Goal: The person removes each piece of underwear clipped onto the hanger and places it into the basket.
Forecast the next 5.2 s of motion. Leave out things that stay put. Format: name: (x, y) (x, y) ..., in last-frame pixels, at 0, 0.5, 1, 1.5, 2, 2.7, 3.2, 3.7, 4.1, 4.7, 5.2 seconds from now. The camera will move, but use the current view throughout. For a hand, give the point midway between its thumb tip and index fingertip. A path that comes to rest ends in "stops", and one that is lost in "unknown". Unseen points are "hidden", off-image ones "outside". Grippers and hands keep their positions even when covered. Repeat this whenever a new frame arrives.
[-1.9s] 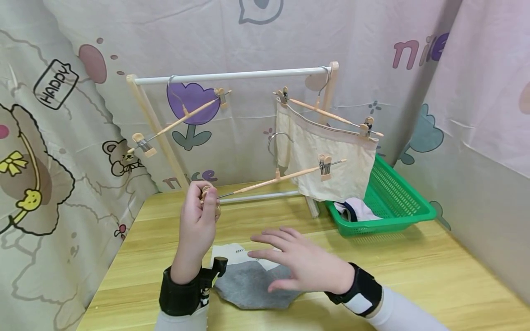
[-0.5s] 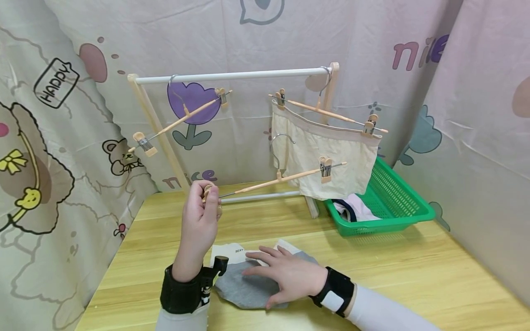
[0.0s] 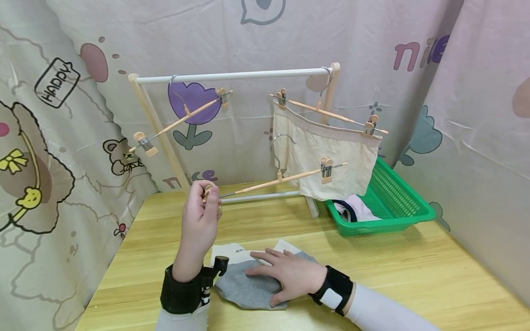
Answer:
gray underwear: (257, 280) (255, 279) (252, 276) (253, 275) (257, 272) (264, 255) (275, 240) (290, 218) (307, 201) (342, 183) (369, 174)
empty wooden clip hanger: (280, 180) (279, 181) (280, 181) (280, 181) (279, 179) (278, 178) (276, 177) (274, 175) (271, 172) (262, 169) (256, 166)
left hand: (218, 191) (217, 191) (217, 191) (218, 191) (216, 191) (216, 190) (215, 189) (212, 189) (208, 188) (200, 187) (193, 186)
right hand: (260, 293) (263, 289) (270, 285) (274, 285) (278, 279) (281, 254) (290, 237) (303, 215) (323, 197) (364, 175) (401, 163)

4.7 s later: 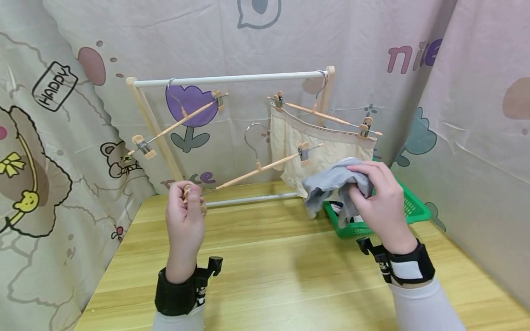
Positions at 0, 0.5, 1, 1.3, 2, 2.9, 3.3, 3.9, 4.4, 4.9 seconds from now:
gray underwear: (338, 184) (364, 175) (393, 169) (406, 169) (396, 176) (374, 183) (368, 190) (360, 203) (356, 204) (355, 205)
empty wooden clip hanger: (259, 170) (253, 167) (244, 163) (237, 161) (220, 157) stops
left hand: (198, 189) (191, 188) (181, 187) (176, 187) (162, 188) stops
right hand: (359, 176) (395, 164) (431, 155) (443, 152) (426, 156) (403, 169) (393, 178) (382, 191) (376, 197) (371, 199)

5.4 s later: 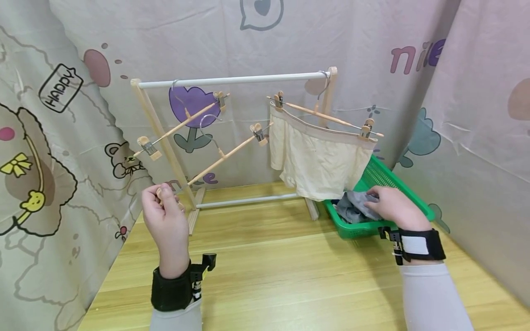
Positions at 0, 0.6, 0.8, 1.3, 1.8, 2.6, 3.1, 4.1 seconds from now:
gray underwear: (357, 207) (389, 206) stops
left hand: (165, 188) (165, 189) (165, 189) (165, 189) (169, 187) (173, 187) (176, 187) (177, 175)
right hand: (374, 200) (373, 191) (374, 186) (378, 177) (372, 180) (348, 198) (338, 209) (333, 209)

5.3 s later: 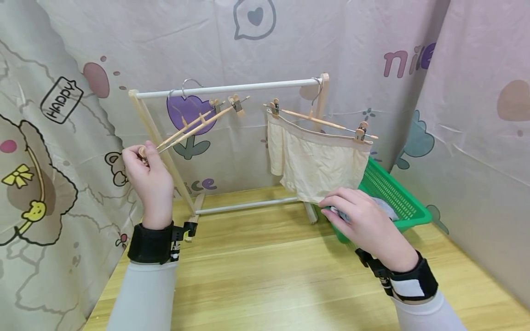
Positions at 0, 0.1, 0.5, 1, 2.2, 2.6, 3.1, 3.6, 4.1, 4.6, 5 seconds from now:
left hand: (145, 146) (145, 146) (147, 143) (149, 136) (157, 145) (160, 147) (165, 156) (165, 161) (166, 163) (218, 156) (259, 151)
right hand: (327, 213) (327, 213) (327, 214) (326, 215) (323, 217) (322, 218) (320, 217) (320, 220) (314, 223) (312, 227) (314, 231)

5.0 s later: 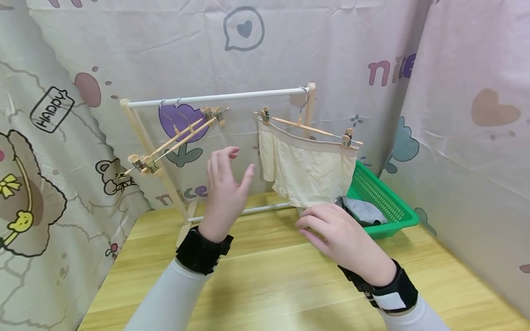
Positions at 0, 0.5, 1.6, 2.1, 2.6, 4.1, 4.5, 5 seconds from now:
cream underwear: (307, 169) (307, 169) (307, 169) (307, 169) (307, 169) (321, 183) (319, 187) (311, 194)
left hand: (248, 156) (294, 164) (326, 147) (341, 141) (348, 140) (339, 146) (328, 145) (323, 149)
right hand: (303, 233) (297, 246) (298, 253) (299, 253) (299, 252) (294, 253) stops

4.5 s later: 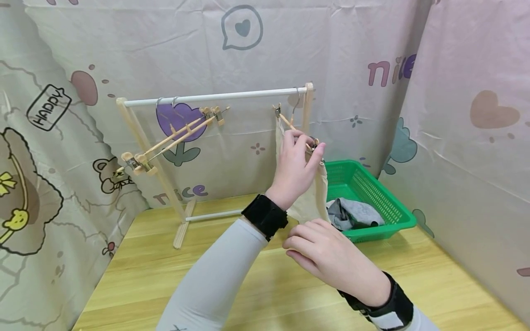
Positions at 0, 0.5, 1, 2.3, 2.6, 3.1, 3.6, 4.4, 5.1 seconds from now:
wooden clip hanger: (292, 128) (288, 129) (280, 131) (277, 131) (274, 130) (268, 127) (263, 123) (258, 128) (247, 145)
cream underwear: (313, 188) (304, 195) (292, 196) (279, 176) (275, 175) (271, 171) (267, 168) (260, 174) (250, 187)
left hand: (325, 146) (320, 150) (300, 144) (275, 144) (270, 143) (263, 141) (255, 144) (244, 157) (227, 180)
right hand: (289, 255) (286, 255) (284, 256) (281, 258) stops

